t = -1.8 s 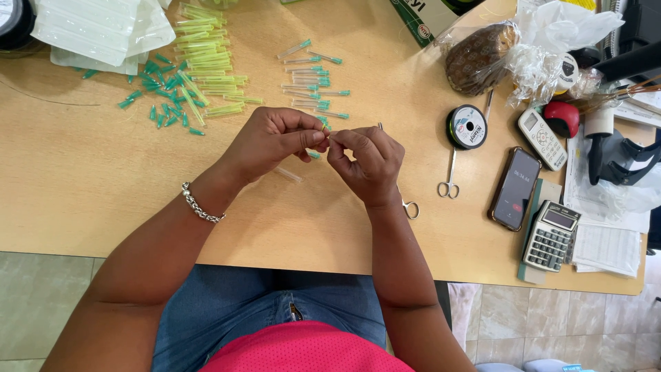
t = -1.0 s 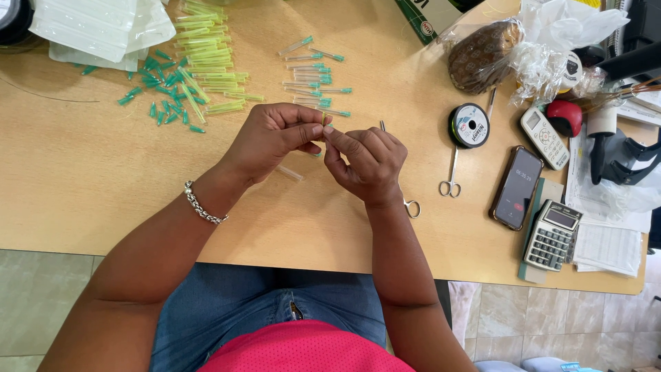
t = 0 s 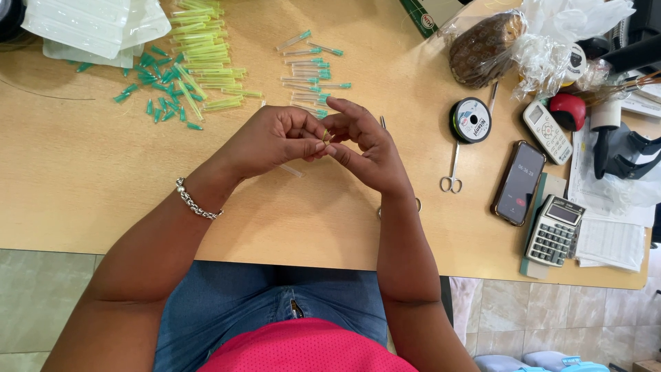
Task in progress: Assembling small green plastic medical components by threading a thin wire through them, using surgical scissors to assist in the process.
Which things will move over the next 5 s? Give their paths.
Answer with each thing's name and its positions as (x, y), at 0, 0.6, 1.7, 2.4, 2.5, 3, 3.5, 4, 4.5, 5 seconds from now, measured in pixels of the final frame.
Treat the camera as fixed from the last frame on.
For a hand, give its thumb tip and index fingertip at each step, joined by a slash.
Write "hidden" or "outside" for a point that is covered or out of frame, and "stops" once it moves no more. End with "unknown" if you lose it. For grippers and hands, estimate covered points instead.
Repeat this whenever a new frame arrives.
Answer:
green-hub needle with wound thread: (325, 139) (325, 150) (325, 130) (315, 127) (322, 133) (314, 122) (316, 130) (315, 133) (314, 126) (317, 125)
left hand: (324, 150)/(327, 140) (320, 164)/(319, 133) (322, 137)/(326, 131) (315, 130)/(314, 132) (317, 135)/(316, 136) (306, 132)/(308, 132) (308, 137)/(309, 132) (309, 138)/(308, 137) (316, 136)/(313, 132) (308, 165)/(299, 149)
right hand: (324, 149)/(330, 100) (325, 158)/(324, 120) (333, 125)/(333, 130) (296, 155)/(327, 102) (302, 144)/(318, 100) (314, 137)/(315, 120) (305, 147)/(314, 110) (311, 140)/(313, 122) (319, 130)/(315, 126) (334, 123)/(329, 125)

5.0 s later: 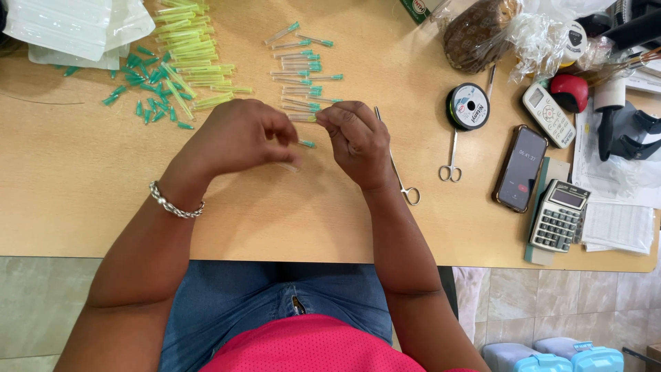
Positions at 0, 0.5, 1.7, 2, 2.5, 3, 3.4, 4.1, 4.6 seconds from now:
green-hub needle with wound thread: (307, 118) (312, 116) (308, 121) (308, 122) (310, 122) (310, 121) (311, 124) (311, 131) (312, 126)
clear needle cap: (288, 165) (295, 115) (299, 121) (300, 121) (301, 122) (302, 121) hidden hidden hidden
left hand: (301, 159)/(291, 144) (292, 122)/(298, 118) (301, 123)/(306, 119) (302, 123)/(306, 120) (303, 123)/(305, 122) (301, 129)/(311, 123) (309, 128)/(308, 128) stops
right hand: (324, 115)/(319, 117) (328, 114)/(325, 114) (318, 118)/(315, 119) (315, 116)/(314, 117) (307, 132)/(314, 98) (320, 122)/(320, 110) (309, 133)/(313, 105) (309, 137)/(312, 125) (310, 139)/(312, 120)

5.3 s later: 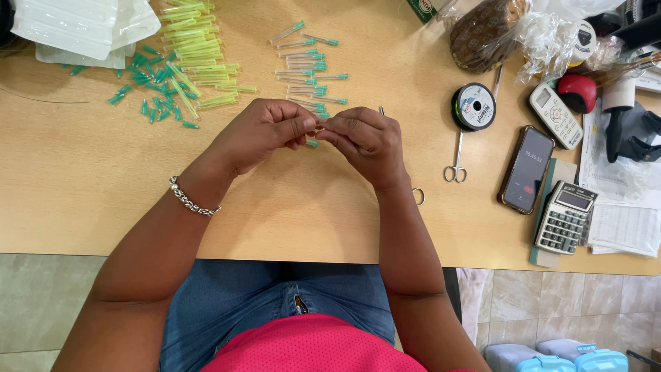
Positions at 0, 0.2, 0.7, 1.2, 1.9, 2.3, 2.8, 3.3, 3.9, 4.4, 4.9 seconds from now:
green-hub needle with wound thread: (317, 126) (315, 120) (318, 118) (313, 109) (266, 125) (275, 112) (306, 112) stops
clear needle cap: hidden (311, 120) (312, 117) (292, 115) (267, 113) (268, 109) (299, 111) stops
green-hub needle: (310, 143) (310, 143) (310, 143) (310, 143) (310, 143) (303, 139) (314, 108) (355, 100) (331, 157) stops
clear needle cap: (297, 138) (297, 138) (297, 138) (297, 138) (297, 138) (297, 138) (302, 106) (278, 99) (287, 132) stops
black spool of green line: (473, 106) (473, 106) (473, 106) (473, 106) (473, 106) (473, 106) (473, 106) (473, 106) (473, 106) (493, 105) (454, 146)
left hand: (313, 125)/(316, 132) (303, 127)/(318, 117) (310, 127)/(317, 110) (308, 118)/(311, 100) (253, 89)/(253, 96) (270, 109)/(265, 106) (294, 105)/(297, 104) (268, 99)/(274, 103) (291, 122)/(285, 112) (319, 122)/(315, 118) (382, 174)/(380, 116)
right hand: (319, 129)/(323, 123) (320, 128)/(323, 123) (318, 119)/(327, 115) (314, 114)/(316, 110) (345, 98)/(340, 95) (309, 138)/(319, 127) (316, 110)/(322, 102) (362, 97)/(367, 105) (424, 96)/(464, 71) (470, 111)/(523, 85) (480, 181)/(482, 111)

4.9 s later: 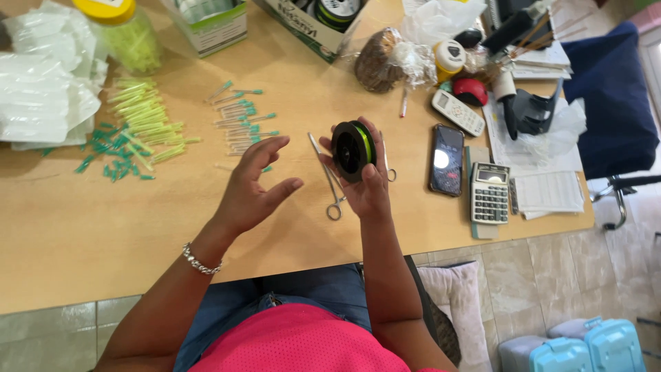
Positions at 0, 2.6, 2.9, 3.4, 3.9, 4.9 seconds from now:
black spool of green line: (352, 150) (365, 125) (365, 125) (371, 127) (357, 132) (349, 118)
right hand: (370, 171)/(365, 120) (352, 138)/(359, 136) (350, 137)/(360, 137) (357, 135)/(365, 136) (338, 141)/(354, 141) (340, 127)/(369, 123)

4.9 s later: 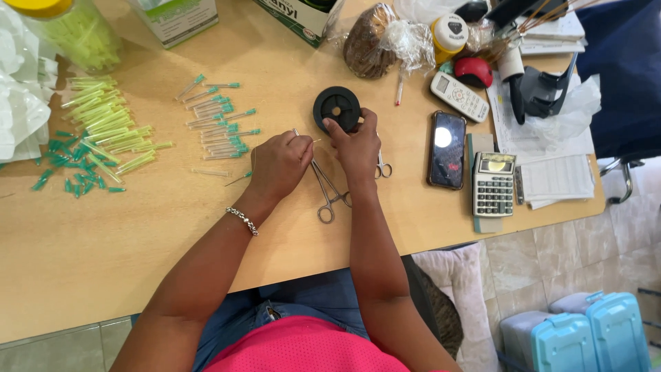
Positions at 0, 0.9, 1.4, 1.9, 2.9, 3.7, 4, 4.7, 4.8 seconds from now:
green-hub needle: (241, 178) (241, 178) (241, 178) (241, 178) (241, 178) (186, 112) (176, 119) (175, 125) (175, 125)
small steel scissors: (381, 161) (379, 154) (331, 175) (357, 166) hidden (366, 173) stops
left hand: (311, 146)/(306, 144) (312, 147)/(308, 145) (312, 147)/(308, 145) (311, 140)/(312, 140) (257, 166)/(256, 161) (188, 118)/(185, 102) (176, 120)/(173, 109) (177, 125)/(175, 115) (178, 124)/(176, 118)
right hand: (326, 120)/(359, 114) (383, 172)/(387, 165) (329, 174)/(326, 193) (352, 185)/(356, 171) (303, 163)/(303, 163) (245, 119)/(248, 119) (228, 143)/(229, 140) (222, 149)/(220, 149) (223, 149)/(220, 149)

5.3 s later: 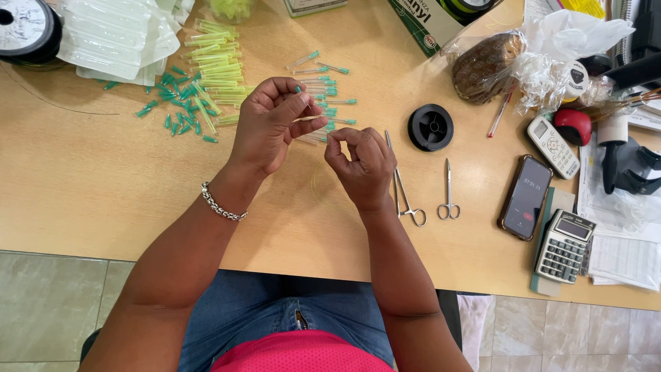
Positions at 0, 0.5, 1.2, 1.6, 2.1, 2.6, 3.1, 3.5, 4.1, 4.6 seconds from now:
green-hub needle: (302, 95) (304, 96) (297, 91) (302, 93) (293, 85) (317, 108) (339, 151) (336, 144) stops
thin green thread piece: (313, 178) (313, 177) (313, 177) (314, 176) (315, 177) (314, 177) (329, 188) stops
left hand: (307, 96)/(301, 90) (309, 96)/(303, 90) (297, 86)/(292, 84) (303, 89)/(298, 87) (293, 82)/(289, 79) (320, 107)/(316, 101) (342, 149)/(343, 143) (339, 144)/(340, 138) stops
right hand: (336, 133)/(336, 135) (333, 132)/(333, 134) (328, 135)/(340, 125) (332, 130)/(335, 132) (334, 130)/(337, 131) (342, 127)/(342, 117) (430, 102)/(422, 105) (350, 126)/(346, 120) (367, 118)/(360, 113) (356, 122)/(354, 113)

